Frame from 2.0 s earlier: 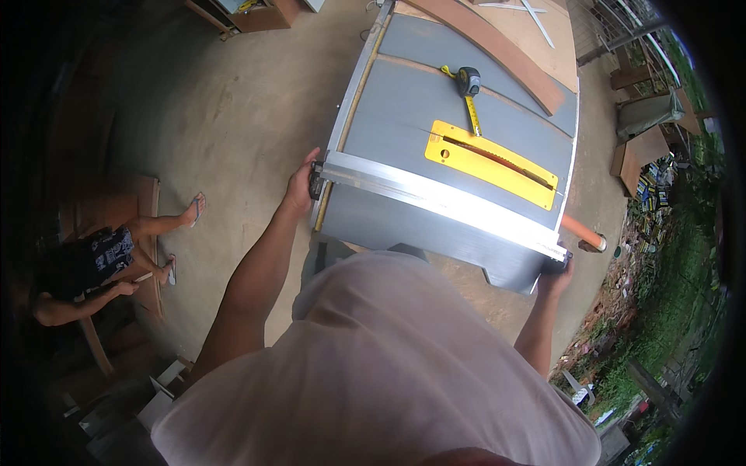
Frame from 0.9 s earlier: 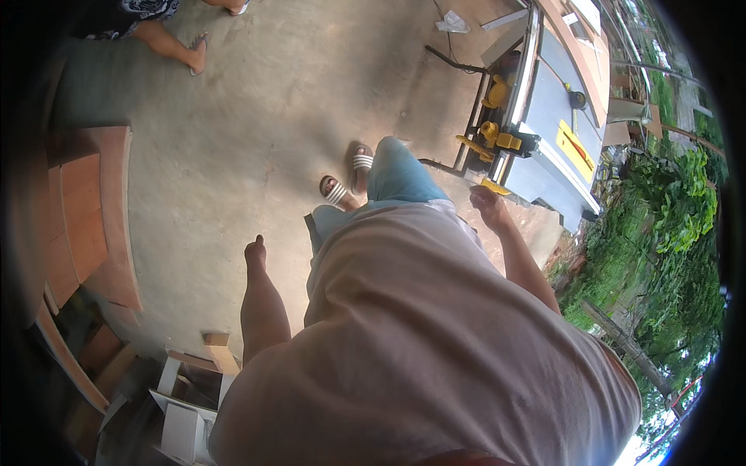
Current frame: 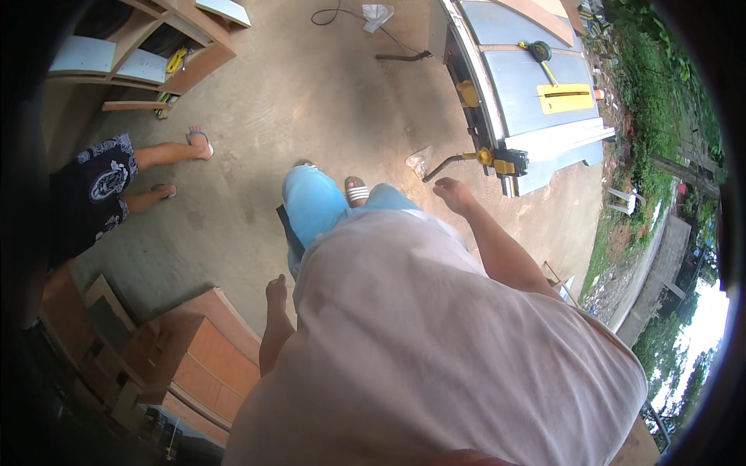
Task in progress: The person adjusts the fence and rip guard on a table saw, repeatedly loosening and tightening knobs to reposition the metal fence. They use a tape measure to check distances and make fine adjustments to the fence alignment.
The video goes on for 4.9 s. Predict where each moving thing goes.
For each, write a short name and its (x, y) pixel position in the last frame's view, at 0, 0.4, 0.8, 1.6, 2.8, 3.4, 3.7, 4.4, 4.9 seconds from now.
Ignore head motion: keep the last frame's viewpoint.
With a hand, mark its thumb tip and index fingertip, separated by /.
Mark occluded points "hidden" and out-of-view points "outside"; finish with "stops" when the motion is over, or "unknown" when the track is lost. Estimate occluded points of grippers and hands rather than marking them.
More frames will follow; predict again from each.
left hand: (284, 275)/(285, 283) (257, 135)/(254, 132) (366, 4)/(364, 0) (489, 4)/outside (502, 4)/outside (511, 13)/(521, 3) (506, 7)/(517, 0) (501, 3)/outside (498, 2)/outside
right hand: (436, 189)/(439, 183) (443, 194)/(445, 199) (453, 151)/(458, 163) (450, 146)/(450, 157) (408, 129)/(397, 135) (411, 120)/(401, 127) (444, 146)/(436, 147) unknown

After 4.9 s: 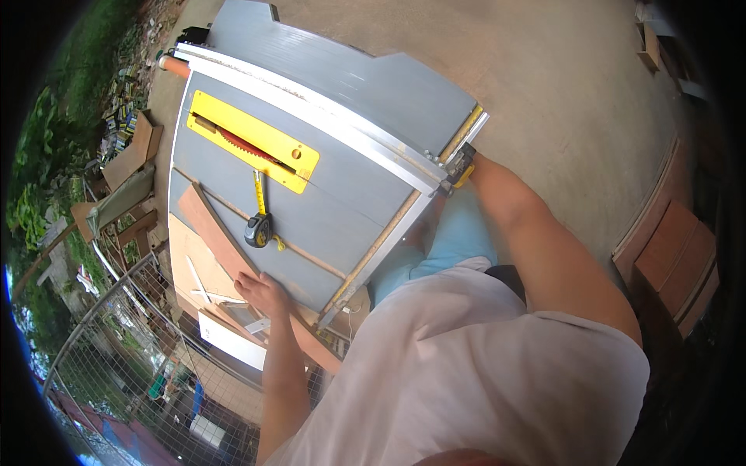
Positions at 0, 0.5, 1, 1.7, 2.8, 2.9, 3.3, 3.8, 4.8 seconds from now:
silver metal rip fence with yellow levers: (317, 107) (317, 107) (317, 107) (317, 107) (317, 107) (304, 82) (308, 82) stops
left hand: (262, 276)/(239, 275) (263, 273)/(239, 272) (262, 275)/(239, 274) (265, 270)/(240, 270) (269, 267)/(243, 268) (269, 266)/(243, 267) (269, 265)/(243, 266) (268, 264)/(243, 266) (245, 273)/(231, 274)

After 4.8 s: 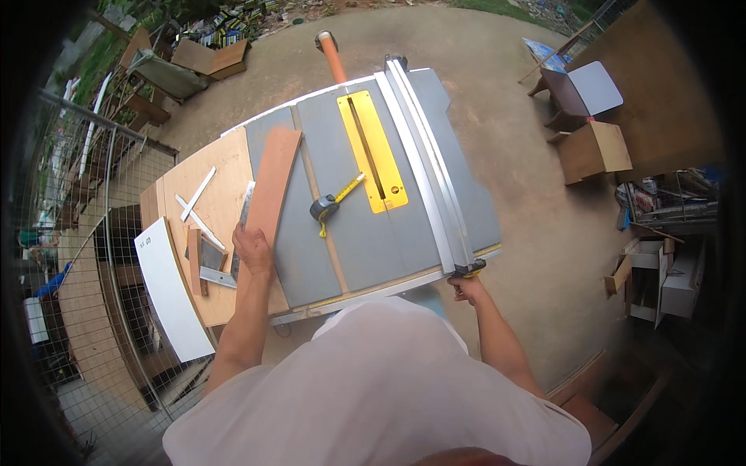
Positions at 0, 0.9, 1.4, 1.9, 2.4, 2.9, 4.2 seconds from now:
left hand: (262, 228)/(247, 219) (415, 186)/(410, 192) (428, 209)/(412, 209) (440, 208)/(427, 209) (438, 207)/(424, 205) (435, 216)/(419, 209) (440, 217)/(431, 211)
right hand: (449, 280)/(452, 281) (443, 283)/(439, 279) (432, 279)/(433, 265) (461, 231)/(476, 214) (453, 224)/(462, 215) (464, 283)/(463, 284) (485, 250)/(492, 237)

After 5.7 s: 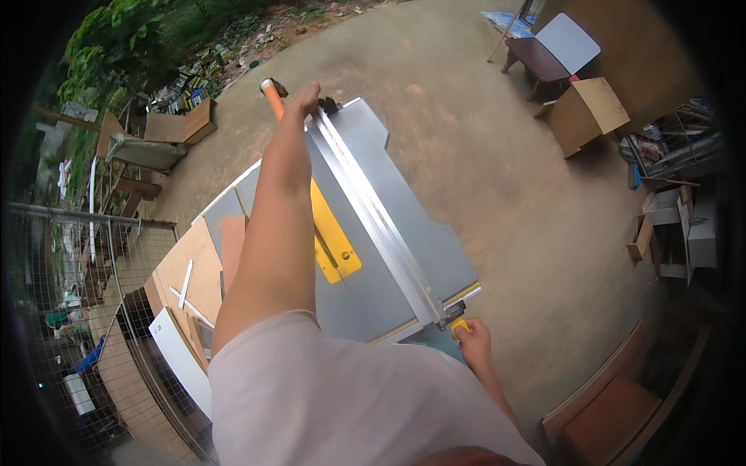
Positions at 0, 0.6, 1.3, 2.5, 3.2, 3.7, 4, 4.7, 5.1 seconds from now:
left hand: (317, 85)/(313, 97) (333, 94)/(330, 106) (334, 88)/(329, 107) (326, 132)/(318, 131) (392, 256)/(399, 255) (389, 255)/(396, 252) (395, 276)/(401, 275) (410, 292)/(414, 293) (424, 285)/(420, 295)
right hand: (456, 327)/(458, 327) (458, 335)/(462, 340) (456, 333)/(460, 329) (468, 327)/(467, 323) (446, 328)/(459, 317) (426, 290)/(439, 271) (427, 317)/(436, 306) (436, 302)/(432, 309) (435, 304)/(431, 312)

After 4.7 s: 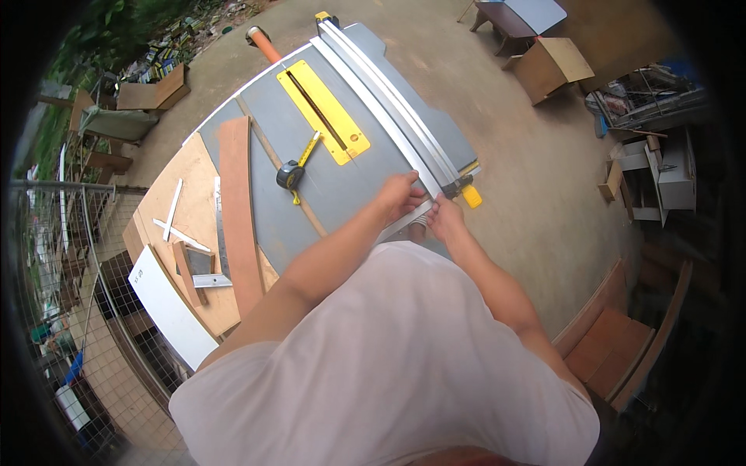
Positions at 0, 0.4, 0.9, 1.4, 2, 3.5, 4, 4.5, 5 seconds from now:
left hand: (417, 174)/(418, 183) (429, 170)/(424, 183) (429, 173)/(422, 184) (420, 169)/(415, 184) (428, 195)/(433, 204) (433, 199)/(436, 210) (437, 194)/(440, 207) stops
right hand: (438, 193)/(435, 200) (439, 192)/(436, 200) (439, 191)/(434, 199) (433, 194)/(428, 204) (446, 156)/(446, 152) (439, 157)/(437, 148) (484, 175)/(483, 171) (470, 191)/(477, 193) (409, 127)/(418, 105)

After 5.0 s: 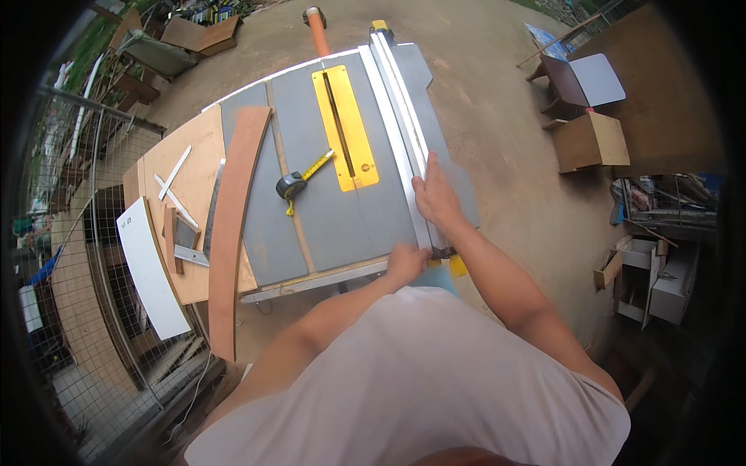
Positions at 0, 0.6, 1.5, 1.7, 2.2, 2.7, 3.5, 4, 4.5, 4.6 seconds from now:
silver metal rip fence with yellow levers: (403, 134) (404, 133) (408, 134) (420, 136) (422, 135) (419, 136) (426, 139) stops
left hand: (430, 250)/(424, 263) (430, 249)/(426, 263) (438, 258)/(430, 244) (457, 243)/(452, 212) (442, 226)/(444, 197) (442, 228)/(443, 194) (434, 229)/(444, 194) (431, 194)/(436, 189) stops
right hand: (424, 174)/(441, 153) (422, 176)/(434, 156) (431, 168)/(431, 157) (472, 164)/(444, 165) (457, 211)/(463, 191) (461, 212)/(465, 206) (462, 215)/(463, 203) (464, 250)/(459, 256) (460, 264)/(455, 260) (460, 268)/(456, 261)

